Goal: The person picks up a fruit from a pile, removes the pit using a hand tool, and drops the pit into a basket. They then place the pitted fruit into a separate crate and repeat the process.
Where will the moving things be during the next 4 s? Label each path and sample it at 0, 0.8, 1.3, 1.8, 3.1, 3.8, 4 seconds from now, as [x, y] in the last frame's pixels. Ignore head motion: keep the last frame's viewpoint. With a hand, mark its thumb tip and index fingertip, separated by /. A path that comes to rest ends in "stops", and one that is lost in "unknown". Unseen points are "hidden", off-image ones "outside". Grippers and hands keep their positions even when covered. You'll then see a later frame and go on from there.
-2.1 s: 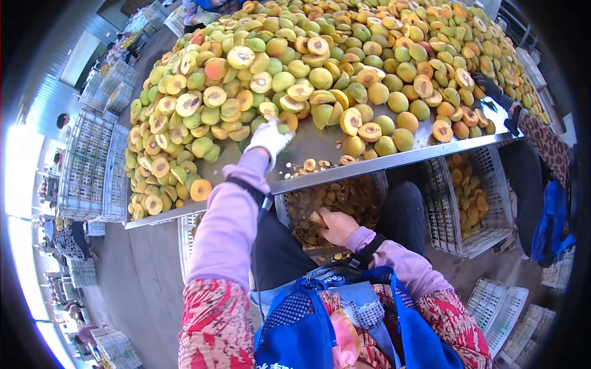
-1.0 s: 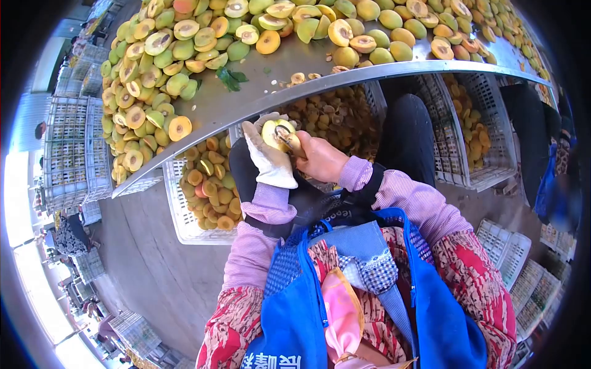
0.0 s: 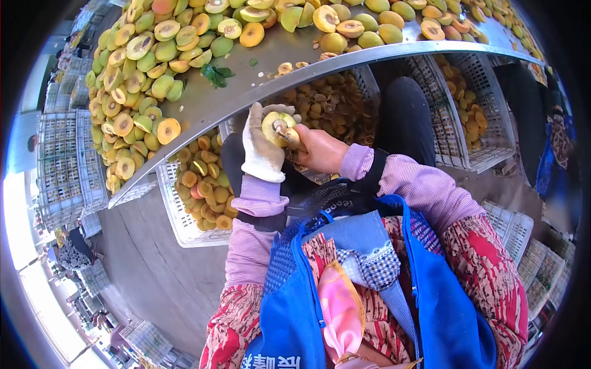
wooden-handled pitting tool: [291, 137] [301, 144] [300, 152] [297, 154] [307, 118] [294, 134] [289, 137]
pale yellow-green peach half: [277, 128] [289, 141] [291, 134] [290, 133] hidden hidden hidden
orange peach half: [252, 34] [252, 34] [252, 34] [252, 34] [253, 34] [272, 127] [278, 128]
left hand: [249, 106]/[278, 107] [273, 116]/[291, 118] [284, 120]/[289, 117] [277, 118]/[286, 115] [253, 35]/[236, 43] [247, 111]/[268, 105] [252, 113]/[272, 110]
right hand: [300, 154]/[298, 139] [315, 158]/[311, 147] [305, 176]/[301, 168] [296, 179]/[299, 171] [310, 131]/[315, 120] [294, 156]/[297, 146] [292, 152]/[301, 141]

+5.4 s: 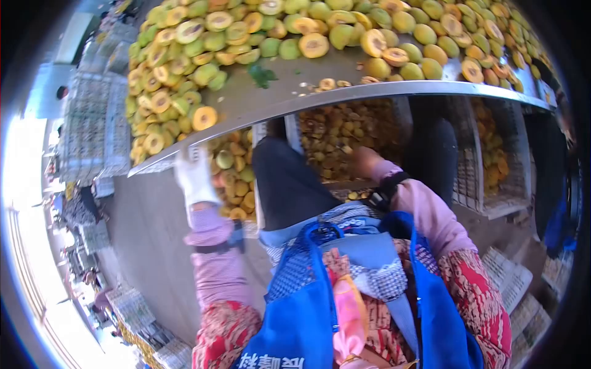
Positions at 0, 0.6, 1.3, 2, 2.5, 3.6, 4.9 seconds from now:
wooden-handled pitting tool: [349, 151] [340, 136] [313, 137] [307, 139] [302, 140] [313, 144] [317, 138]
yellow-orange peach half: [204, 118] [227, 96] [296, 124] [292, 129] [283, 132] [298, 137] [293, 136]
left hand: [203, 143]/[192, 138] [228, 94]/[225, 85] [275, 116]/[290, 106] [272, 121]/[284, 113] [272, 126]/[275, 116] [281, 124]/[295, 117] [262, 122]/[295, 117]
right hand: [349, 164]/[354, 161] [334, 145]/[341, 139] [310, 152]/[321, 143] [305, 153]/[315, 140] [303, 158]/[312, 144] [309, 159]/[318, 143] [318, 151]/[325, 135]

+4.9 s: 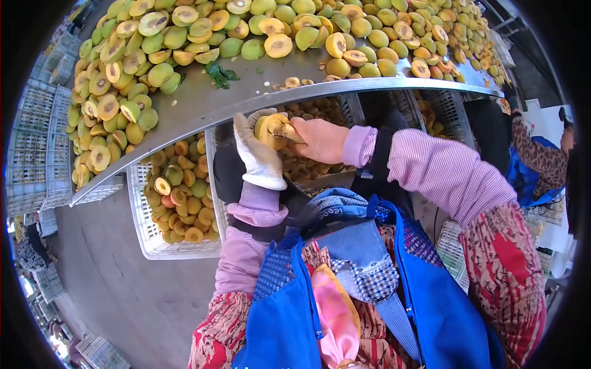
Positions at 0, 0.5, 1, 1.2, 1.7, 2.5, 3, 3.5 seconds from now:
wooden-handled pitting tool: [291, 134] [292, 138] [302, 156] [306, 165] [303, 160] [288, 155] [308, 133] [530, 257]
yellow-orange peach half: [272, 130] [277, 125] [296, 145] [301, 149] [298, 144] [267, 134] [285, 138] [186, 187]
left hand: [236, 117]/[270, 112] [254, 108]/[277, 111] [287, 123]/[297, 125] [294, 134]/[300, 131] [292, 126]/[298, 125] [245, 119]/[261, 118] [272, 127]/[271, 120] [179, 180]/[173, 172]
right hand: [294, 146]/[298, 131] [292, 153]/[292, 139] [308, 177]/[309, 172] [302, 186]/[315, 180] [307, 181]/[310, 176] [294, 172]/[297, 152] [293, 155]/[291, 146] [525, 289]/[493, 322]

